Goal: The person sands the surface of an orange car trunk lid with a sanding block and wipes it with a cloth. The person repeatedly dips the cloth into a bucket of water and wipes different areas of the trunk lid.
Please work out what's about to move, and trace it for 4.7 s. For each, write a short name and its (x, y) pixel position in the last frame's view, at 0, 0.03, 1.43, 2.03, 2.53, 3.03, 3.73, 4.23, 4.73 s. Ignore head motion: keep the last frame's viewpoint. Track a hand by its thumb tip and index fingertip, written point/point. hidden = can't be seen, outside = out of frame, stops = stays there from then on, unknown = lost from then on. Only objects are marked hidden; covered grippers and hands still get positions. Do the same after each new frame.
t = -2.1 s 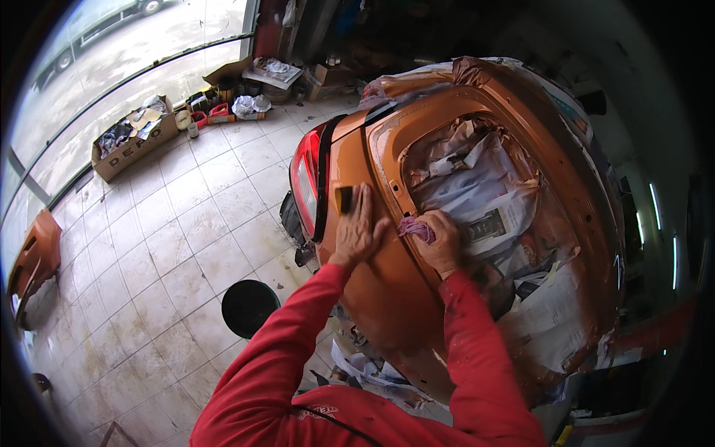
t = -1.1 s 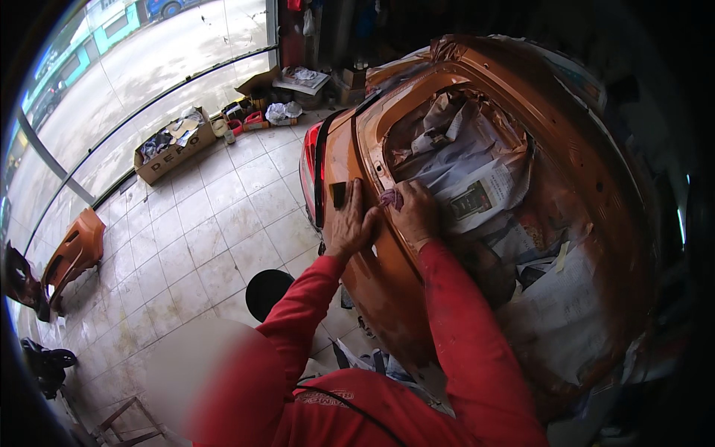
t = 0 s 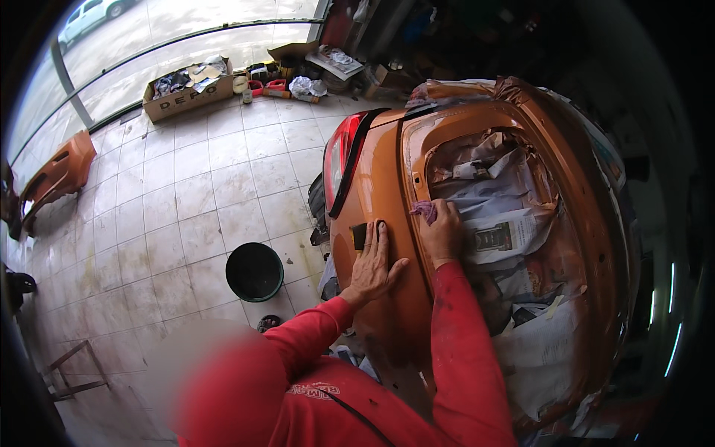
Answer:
dark sanding block with yellow backing: (361, 236) (361, 233) (334, 215) (351, 206) (344, 175) (345, 154) (372, 229) (369, 216) (402, 274)
purple cloth: (425, 210) (427, 213) (433, 208) (431, 211) (423, 208) (422, 208) (429, 215) (424, 211) (341, 244)
left hand: (399, 229)/(372, 198) (402, 237)/(376, 205) (372, 207)/(345, 197) (394, 227)/(372, 193) (385, 191)/(366, 163) (382, 169)/(364, 143) (389, 262)/(397, 225) (393, 257)/(392, 218) (330, 236)/(363, 237)
right hand: (423, 211)/(432, 204) (427, 213)/(435, 206) (431, 210)/(439, 203) (430, 212)/(439, 205) (421, 209)/(430, 201) (420, 209)/(429, 201) (428, 215)/(437, 207) (423, 214)/(432, 206) (317, 254)/(359, 235)

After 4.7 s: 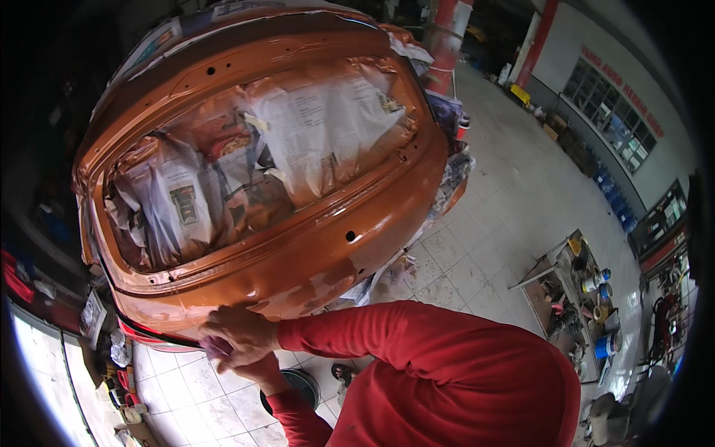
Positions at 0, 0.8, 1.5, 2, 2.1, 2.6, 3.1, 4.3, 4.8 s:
dark sanding block with yellow backing: (241, 283) (329, 224) hidden hidden hidden hidden hidden hidden hidden
purple cloth: (217, 348) (340, 246) (332, 250) (328, 255) (328, 253) (309, 263) (325, 248) outside (393, 446)
purple printed newspaper sheet: (445, 114) (445, 114) (445, 119) (435, 157) (436, 154) (448, 140) (448, 140) hidden hidden
left hand: (216, 354)/(212, 324) (336, 228)/(333, 233) (320, 234)/(317, 245) (317, 237)/(311, 245) (317, 236)/(311, 244) (300, 240)/(289, 254) (319, 228)/(316, 242) outside outside
right hand: (224, 373)/(204, 335) (416, 149)/(426, 141) (418, 104)/(420, 96) (414, 144)/(414, 144) (417, 137)/(420, 135) (466, 181)/(467, 185) (439, 286)/(440, 295) (394, 261)/(383, 227) (287, 298)/(252, 273)

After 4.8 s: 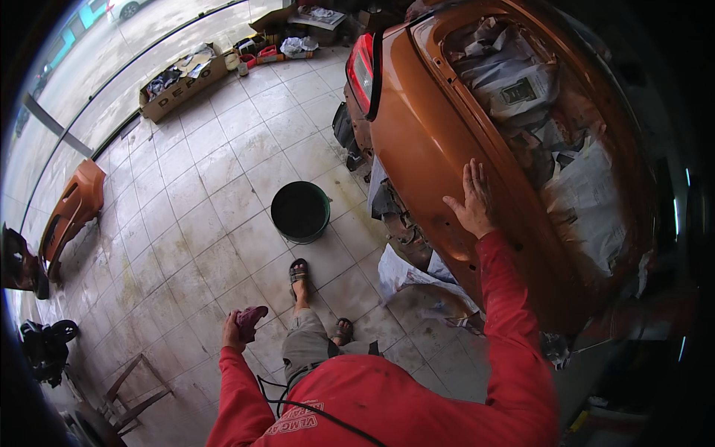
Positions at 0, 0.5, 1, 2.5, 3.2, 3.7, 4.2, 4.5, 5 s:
dark sanding block with yellow backing: hidden hidden hidden (382, 160) (377, 151) (347, 164) (335, 165) (352, 134) (441, 181)
purple cloth: (250, 321) (296, 234) hidden (438, 107) (441, 107) (438, 106) (431, 101) (461, 129) (452, 110)
left hand: (236, 310)/(242, 310) (295, 230)/(290, 229) (296, 247)/(291, 243) (378, 149)/(376, 145) (382, 137)/(384, 143) (343, 160)/(352, 163) (332, 159)/(335, 152) (355, 137)/(350, 129) (478, 207)/(466, 177)
right hand: (445, 198)/(467, 162) (431, 145)/(438, 97) (431, 147)/(440, 95) (438, 122)/(428, 97) (440, 129)/(437, 99) (436, 128)/(434, 97) (430, 113)/(423, 98) (462, 137)/(454, 127) (452, 120)/(448, 113)

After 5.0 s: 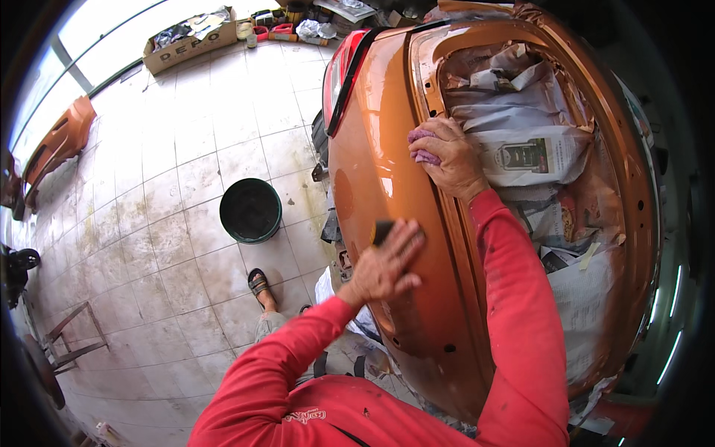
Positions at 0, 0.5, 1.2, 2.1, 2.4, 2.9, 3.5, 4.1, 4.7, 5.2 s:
dark sanding block with yellow backing: (383, 232) (374, 262) (330, 146) (354, 202) (358, 255) (349, 255) (348, 263) (332, 202) (338, 161) (326, 163)
purple cloth: (423, 146) (424, 141) (416, 135) (432, 144) (438, 147) (442, 147) (449, 148) (440, 141) (440, 142) (437, 147)
left hand: (420, 278)/(419, 235) (418, 291)/(394, 247) (373, 153)/(349, 124) (397, 223)/(375, 184) (401, 260)/(371, 227) (384, 248)/(356, 226) (379, 254)/(351, 239) (370, 203)/(343, 190) (362, 156)/(343, 144) (352, 133)/(337, 143)
right hand: (419, 159)/(416, 149) (420, 152)/(417, 143) (416, 145)/(407, 137) (430, 155)/(421, 146) (436, 159)/(427, 149) (442, 161)/(430, 148) (445, 159)/(434, 148) (442, 157)/(429, 145) (437, 157)/(424, 145) (436, 159)/(424, 146)

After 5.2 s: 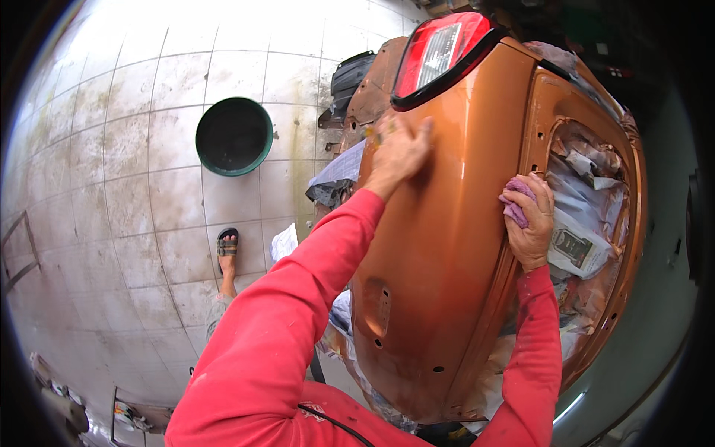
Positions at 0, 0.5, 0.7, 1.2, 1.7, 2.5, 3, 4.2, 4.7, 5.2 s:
dark sanding block with yellow backing: (375, 133) (370, 131) (383, 132) (366, 164) (348, 226) (350, 149) (351, 161) (397, 300) (421, 305) (404, 325)
purple cloth: (517, 201) (520, 199) (522, 200) (522, 202) (526, 205) (525, 198) (525, 205) (501, 265) (487, 317) (473, 309)
left hand: (431, 123)/(393, 116) (430, 117)/(394, 110) (440, 125)/(402, 115) (415, 165)/(382, 142) (380, 225)/(360, 201) (383, 165)/(362, 139) (392, 171)/(360, 149) (419, 335)/(425, 297) (433, 332)/(442, 291) (424, 338)/(427, 310)
right hand: (507, 207)/(508, 194) (510, 209)/(511, 194) (511, 209)/(512, 196) (512, 208)/(512, 195) (515, 211)/(513, 197) (511, 206)/(512, 192) (514, 213)/(512, 197) (493, 267)/(497, 267) (474, 319)/(480, 320) (464, 310)/(467, 311)

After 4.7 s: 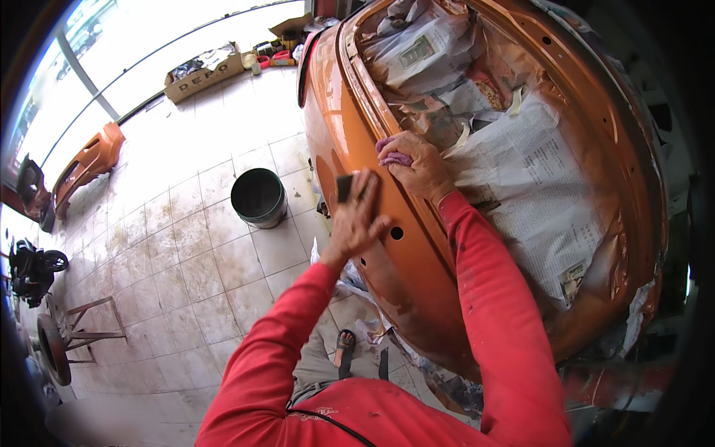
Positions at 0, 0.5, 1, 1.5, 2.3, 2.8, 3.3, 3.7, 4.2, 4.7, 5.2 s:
dark sanding block with yellow backing: (346, 188) (349, 216) (366, 258) (384, 279) (326, 196) (331, 218) (308, 195) (345, 210) (353, 236) (347, 231) (362, 216)
purple cloth: (393, 153) (388, 162) (394, 166) (391, 163) (388, 161) (385, 159) (373, 157) (390, 159) (375, 159) stops
left hand: (387, 214)/(368, 175) (388, 229)/(366, 197) (406, 270)/(377, 236) (427, 299)/(402, 260) (360, 195)/(337, 176) (372, 225)/(344, 205) (349, 195)/(334, 180) (391, 225)/(362, 194) (401, 263)/(381, 224) (401, 255)/(370, 215) (415, 255)/(394, 209)
right hand: (387, 164)/(384, 157) (383, 169)/(381, 165) (390, 174)/(393, 169) (393, 169)/(392, 164) (388, 167)/(387, 164) (382, 167)/(381, 163) (379, 166)/(377, 161) (389, 167)/(386, 162) (379, 168)/(374, 161) (373, 167)/(369, 160) (372, 166)/(370, 158)

